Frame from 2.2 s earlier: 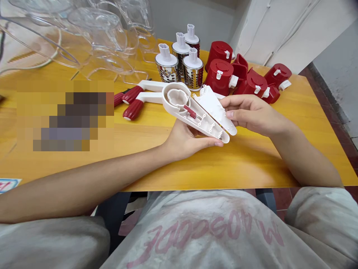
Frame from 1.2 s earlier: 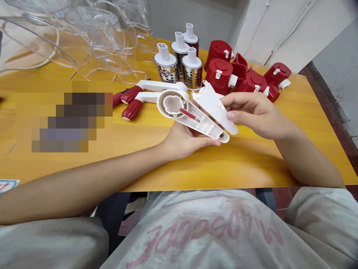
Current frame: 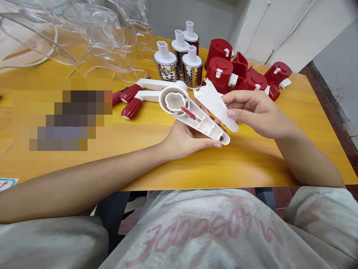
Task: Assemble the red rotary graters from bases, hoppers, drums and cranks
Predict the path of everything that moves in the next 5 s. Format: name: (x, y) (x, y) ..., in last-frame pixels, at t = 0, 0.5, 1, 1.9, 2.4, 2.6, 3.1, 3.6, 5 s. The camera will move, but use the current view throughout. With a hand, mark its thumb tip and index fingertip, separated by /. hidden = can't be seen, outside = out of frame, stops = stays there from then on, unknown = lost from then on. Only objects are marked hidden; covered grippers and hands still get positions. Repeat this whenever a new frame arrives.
white tapered crank cover plate: (216, 103) (216, 102) (218, 104) (216, 103) (215, 98) (212, 98) (209, 102) (205, 113) (206, 111)
left hand: (225, 150)/(214, 128) (225, 151)/(213, 127) (225, 148)/(214, 131) (222, 148)/(213, 131) (226, 149)/(207, 122) (225, 149)/(208, 124) (223, 146)/(210, 121) (227, 145)/(214, 129) (217, 125)/(213, 115)
right hand: (220, 114)/(215, 114) (222, 111)/(219, 109) (218, 106)/(217, 113) (222, 106)/(218, 116) (225, 100)/(214, 108) (223, 104)/(211, 110) (220, 110)/(213, 108) (211, 137)/(211, 118) (212, 130)/(213, 119)

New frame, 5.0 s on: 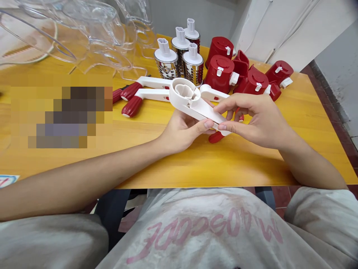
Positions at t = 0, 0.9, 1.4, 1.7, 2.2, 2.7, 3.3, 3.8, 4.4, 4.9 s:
white crank arm with red grip: (196, 112) (197, 114) (198, 115) (198, 117) (198, 118) (195, 121) (195, 122) (197, 122) (199, 125) (199, 126)
white tapered crank cover plate: (207, 110) (209, 108) (209, 110) (210, 111) (209, 112) (207, 118) (210, 120) (212, 119) (215, 122) (216, 125)
left hand: (218, 124)/(214, 114) (219, 124)/(215, 118) (223, 132)/(216, 122) (224, 133)/(214, 123) (221, 135)/(213, 124) (206, 118)/(218, 123) (210, 122)/(211, 133) (217, 136)/(212, 129) (220, 148)/(212, 124) (219, 146)/(213, 124)
right hand: (213, 129)/(213, 118) (216, 125)/(206, 112) (217, 126)/(206, 114) (217, 126)/(208, 116) (213, 129)/(209, 119) (212, 132)/(205, 119) (213, 133)/(202, 121) (211, 133)/(205, 120) (207, 137)/(203, 110) (205, 143)/(206, 115)

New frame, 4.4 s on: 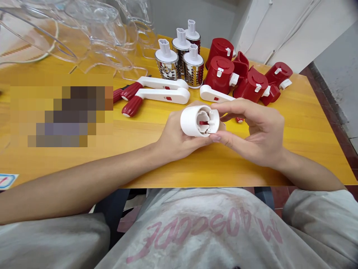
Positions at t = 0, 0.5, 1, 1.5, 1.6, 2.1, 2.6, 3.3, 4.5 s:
white crank arm with red grip: (199, 126) (200, 126) (200, 128) (200, 128) (200, 128) (200, 128) (200, 127) (203, 134) (200, 127)
white tapered crank cover plate: (215, 123) (217, 125) (219, 127) (218, 128) (218, 127) (217, 128) (218, 127) (217, 135) (210, 123)
left hand: (220, 148)/(212, 124) (219, 146)/(214, 124) (219, 152)/(216, 119) (220, 152)/(215, 121) (220, 148)/(215, 123) (219, 150)/(215, 126) (220, 148)/(216, 125) (223, 147)/(214, 138) (210, 95)/(213, 122)
right hand: (207, 137)/(204, 111) (206, 143)/(207, 116) (204, 152)/(212, 116) (207, 150)/(211, 118) (206, 149)/(211, 117) (206, 146)/(206, 121) (204, 151)/(207, 121) (207, 137)/(210, 123) (214, 112)/(212, 96)

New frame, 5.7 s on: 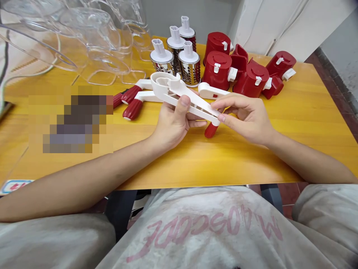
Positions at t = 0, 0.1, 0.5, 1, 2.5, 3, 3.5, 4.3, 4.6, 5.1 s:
white crank arm with red grip: (182, 104) (182, 104) (181, 106) (181, 107) (184, 105) (188, 99) (192, 102) (189, 114) (187, 118) (189, 125)
white tapered crank cover plate: (193, 97) (193, 97) (192, 99) (191, 100) (196, 104) (201, 100) (199, 108) (192, 133) (190, 136) (189, 140)
left hand: (193, 88)/(197, 94) (194, 92)/(196, 95) (198, 94)/(196, 94) (199, 96)/(193, 100) (197, 101)/(200, 89) (207, 125)/(221, 106) (210, 126)/(221, 109) (214, 155)/(223, 126) (213, 155)/(221, 130) (213, 155)/(221, 130)
right hand: (214, 118)/(208, 110) (215, 118)/(208, 111) (215, 120)/(208, 114) (214, 122)/(207, 114) (213, 137)/(204, 135) (213, 133)/(205, 132) (206, 134)/(203, 138) (206, 144)/(197, 130) (208, 143)/(193, 125) (208, 143)/(194, 127)

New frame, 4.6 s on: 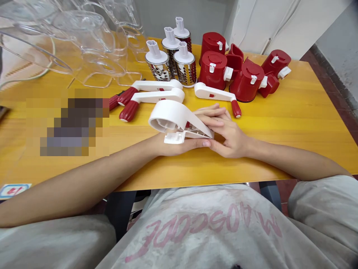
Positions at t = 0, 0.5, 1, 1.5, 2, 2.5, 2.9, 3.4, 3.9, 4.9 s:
white crank arm with red grip: (183, 118) (185, 124) (185, 125) (185, 135) (190, 106) (187, 110) (188, 112) (188, 119) (185, 113) (182, 114)
white tapered crank cover plate: (187, 135) (186, 139) (186, 140) (187, 148) (198, 111) (198, 108) (199, 110) (201, 119) (190, 126) (186, 127)
left hand: (210, 154)/(217, 129) (210, 154)/(217, 129) (210, 153)/(218, 128) (215, 151)/(219, 136) (208, 136)/(219, 120) (209, 126)/(217, 120) (214, 132)/(216, 122) (219, 146)/(219, 129) (214, 145)/(220, 114) (212, 148)/(221, 125)
right hand: (205, 142)/(190, 125) (205, 143)/(191, 127) (204, 143)/(189, 128) (205, 140)/(192, 129) (204, 137)/(200, 138) (207, 126)/(203, 128) (208, 121)/(207, 136) (208, 126)/(207, 131) (201, 139)/(197, 131) (200, 141)/(193, 132)

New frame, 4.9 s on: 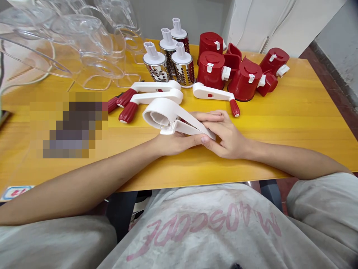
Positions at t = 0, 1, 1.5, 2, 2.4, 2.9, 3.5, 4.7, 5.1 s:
white crank arm with red grip: (181, 114) (183, 109) (191, 108) (197, 118) (201, 116) (203, 113) (202, 119) (200, 134) (204, 136)
white tapered crank cover plate: (185, 128) (185, 121) (196, 99) (206, 120) (206, 126) (207, 125) (207, 132) (207, 137) (212, 139)
left hand: (211, 148)/(219, 125) (213, 135)/(210, 110) (201, 123)/(205, 105) (208, 139)/(217, 112) (204, 139)/(216, 116) (210, 129)/(215, 124) (209, 133)/(217, 124) (208, 130)/(208, 105) (211, 133)/(207, 105)
right hand: (199, 141)/(192, 132) (203, 132)/(194, 117) (208, 113)/(202, 121) (205, 119)/(200, 128) (203, 136)/(197, 125) (207, 118)/(201, 126) (205, 123)/(200, 132) (198, 119)/(208, 124) (208, 121)/(213, 125)

